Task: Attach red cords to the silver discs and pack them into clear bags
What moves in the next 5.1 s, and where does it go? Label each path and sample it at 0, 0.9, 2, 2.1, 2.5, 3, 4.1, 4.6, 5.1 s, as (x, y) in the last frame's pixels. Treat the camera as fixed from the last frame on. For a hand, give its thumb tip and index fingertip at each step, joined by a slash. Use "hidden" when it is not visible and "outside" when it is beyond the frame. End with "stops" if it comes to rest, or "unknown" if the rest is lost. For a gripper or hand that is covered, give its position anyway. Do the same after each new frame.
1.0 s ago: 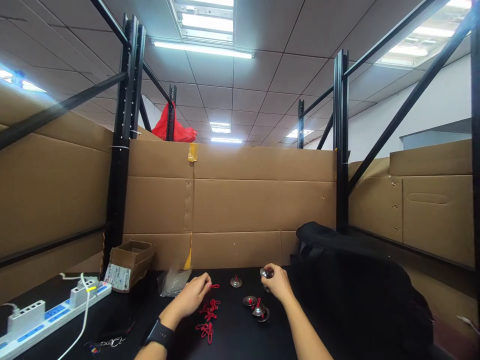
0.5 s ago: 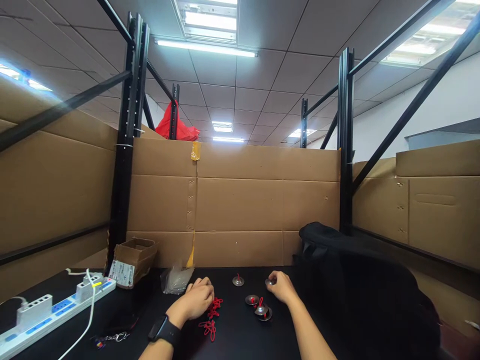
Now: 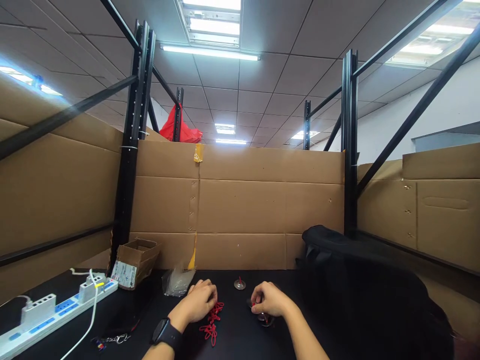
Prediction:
silver disc: (252, 302) (240, 282) (235, 286) (238, 287) (272, 280) (273, 286) (274, 289) (274, 289) hidden
silver disc: (263, 317) (263, 317) (263, 317) (263, 317) (263, 317) (263, 317) (236, 289) (238, 289) (266, 277)
red cord: (251, 299) (245, 286) (236, 288) (232, 286) (214, 301) hidden hidden hidden hidden
red cord: (261, 308) (261, 308) (261, 308) (261, 308) (261, 308) (261, 308) (243, 283) (242, 293) (212, 297)
left hand: (214, 299)/(215, 304) (232, 287)/(237, 280) (233, 284)/(230, 294) (228, 283)/(227, 291) (209, 300)/(212, 301) (212, 302)/(216, 303) (236, 290)/(238, 294) (234, 290)/(236, 295) (210, 294)/(210, 297)
right hand: (255, 313)/(253, 304) (243, 275)/(242, 283) (233, 294)/(234, 280) (236, 290)/(238, 276) (272, 287)/(269, 276) (271, 291)/(270, 282) (237, 288)/(238, 282) (232, 306)/(236, 283) (262, 284)/(262, 273)

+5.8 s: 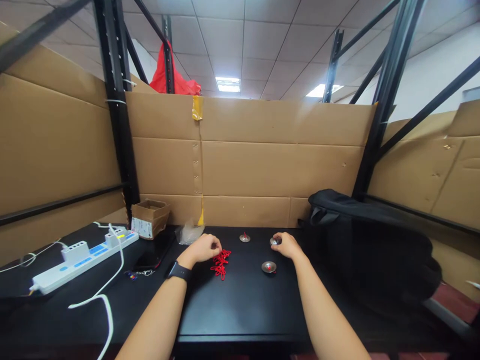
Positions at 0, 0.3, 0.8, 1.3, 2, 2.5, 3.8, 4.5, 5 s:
silver disc: (269, 267) (269, 267) (266, 266) (244, 246) (245, 239) (275, 239) stops
red cord: (270, 269) (270, 269) (257, 257) (245, 245) (244, 238) (227, 253) hidden hidden hidden
left hand: (218, 251)/(220, 253) (220, 247)/(222, 250) (229, 247)/(230, 251) (244, 252)/(247, 251) (243, 240)/(244, 241) (227, 249)/(225, 253) (222, 248)/(227, 250) (236, 240)/(237, 240) (234, 240)/(234, 237)
right hand: (273, 247)/(272, 238) (272, 246)/(271, 237) (269, 269)/(263, 259) (242, 248)/(241, 242) (244, 243)/(243, 234) (274, 239)/(274, 234) (249, 242)/(243, 233) (237, 249)/(236, 235) (236, 250)/(235, 233)

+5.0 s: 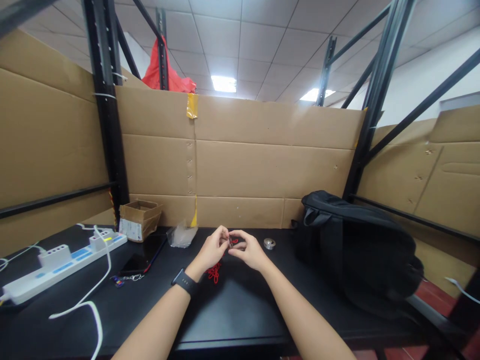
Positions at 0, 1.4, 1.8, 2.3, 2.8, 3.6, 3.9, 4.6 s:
silver disc: (231, 241) (268, 242) stops
red cord: (235, 241) (218, 255) hidden hidden hidden hidden hidden hidden
left hand: (228, 242)/(228, 239) (212, 249)/(217, 253) (212, 247)/(217, 252) (211, 247)/(217, 252) (214, 247)/(218, 252) (216, 248)/(219, 250) (222, 247)/(221, 241) (229, 254)/(231, 247)
right hand: (230, 253)/(229, 235) (268, 247)/(266, 240) (268, 248)/(268, 241) (268, 243)/(269, 242) (269, 243)/(268, 241) (269, 245)/(268, 242) (256, 242)/(256, 236) (239, 260)/(240, 247)

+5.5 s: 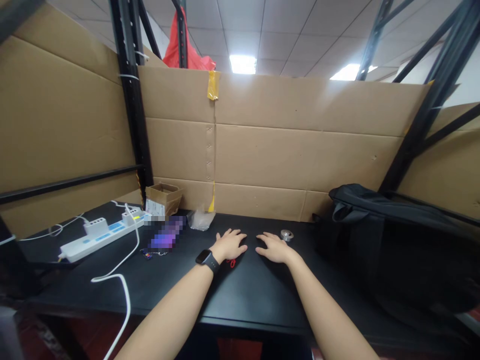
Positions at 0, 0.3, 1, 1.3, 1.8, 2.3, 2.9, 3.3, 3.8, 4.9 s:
silver disc: (287, 234) (287, 234) (287, 234) (287, 234) (286, 233) (285, 232) (284, 232) (284, 232) (285, 232) (256, 225)
red cord: hidden hidden hidden hidden hidden hidden hidden hidden (238, 227) (251, 225)
left hand: (247, 248)/(247, 236) (247, 248)/(247, 236) (247, 248)/(247, 236) (247, 248)/(248, 236) (233, 233)/(235, 232) (236, 236)/(236, 232) (236, 236)/(237, 237) (237, 235)/(235, 239) (238, 223)/(237, 227) (251, 227)/(251, 224)

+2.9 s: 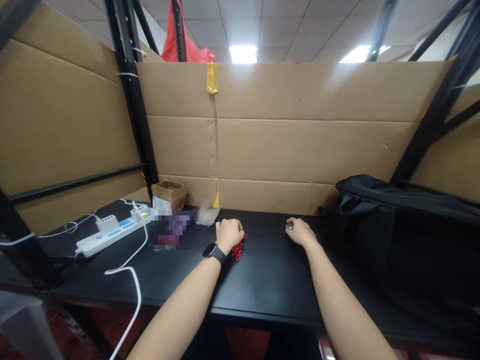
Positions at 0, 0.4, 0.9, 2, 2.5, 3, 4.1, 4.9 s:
silver disc: (289, 226) (290, 226) (290, 226) (260, 219) (259, 221) (257, 224) stops
red cord: hidden hidden (242, 222) (255, 219) (256, 222) (253, 223) (253, 224) (259, 225)
left hand: (241, 231)/(242, 232) (242, 230)/(240, 234) (243, 218)/(242, 222) (256, 222)/(255, 219) (257, 223)/(259, 223) (254, 225)/(257, 224) (255, 225)/(258, 224) (263, 225)/(261, 229)
right hand: (289, 230)/(287, 223) (290, 228)/(287, 223) (291, 231)/(287, 224) (261, 230)/(265, 210) (258, 231)/(261, 213) (256, 232)/(259, 215) (256, 230)/(259, 220) (261, 224)/(260, 225)

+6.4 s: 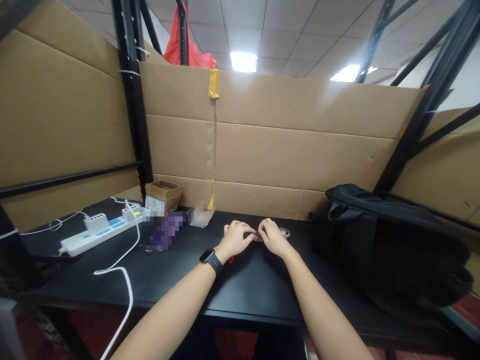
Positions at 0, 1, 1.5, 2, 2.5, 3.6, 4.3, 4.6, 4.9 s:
left hand: (255, 235)/(258, 234) (256, 242)/(261, 239) (251, 236)/(255, 233) (177, 213)/(162, 219) (172, 213)/(166, 219) (174, 217)/(163, 220) (172, 215)/(163, 220) (170, 214)/(163, 220) (181, 224)/(166, 225)

